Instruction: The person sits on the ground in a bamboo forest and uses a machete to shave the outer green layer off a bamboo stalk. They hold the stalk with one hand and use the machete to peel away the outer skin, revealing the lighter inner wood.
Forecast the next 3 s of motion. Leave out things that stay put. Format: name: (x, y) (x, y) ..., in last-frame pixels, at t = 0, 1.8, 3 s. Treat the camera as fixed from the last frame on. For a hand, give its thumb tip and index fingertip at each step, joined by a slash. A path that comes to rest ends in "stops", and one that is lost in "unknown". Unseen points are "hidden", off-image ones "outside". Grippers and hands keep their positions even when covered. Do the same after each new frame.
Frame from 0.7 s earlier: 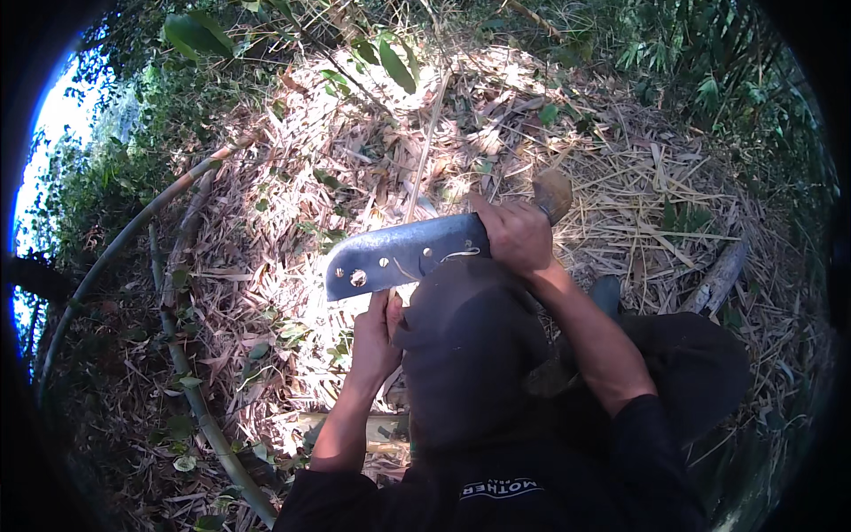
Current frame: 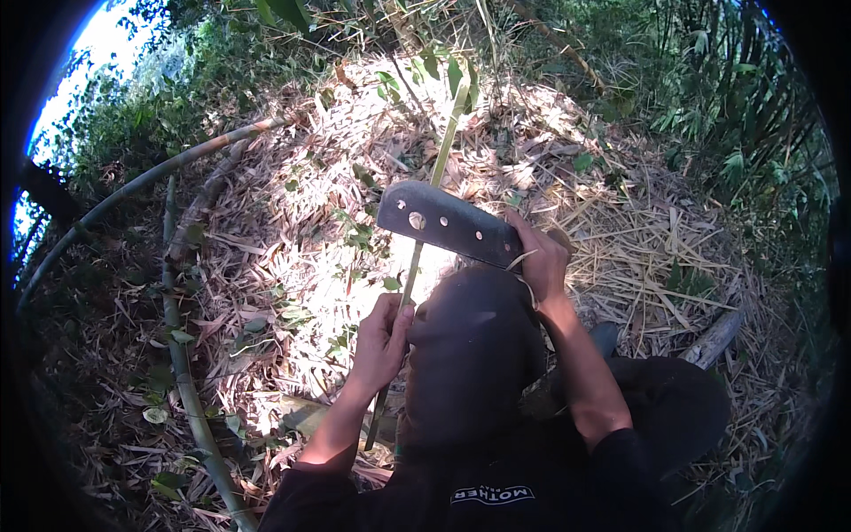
machete with holes in its blade: (465, 229) (452, 251) (546, 192)
thin green bamboo strip: (415, 262) (422, 333) (375, 374)
left hand: (407, 307)/(412, 308) (413, 384)/(410, 386) (371, 426)/(381, 426)
right hand: (511, 244)/(513, 212) (500, 239)/(502, 191) (559, 231)/(566, 190)

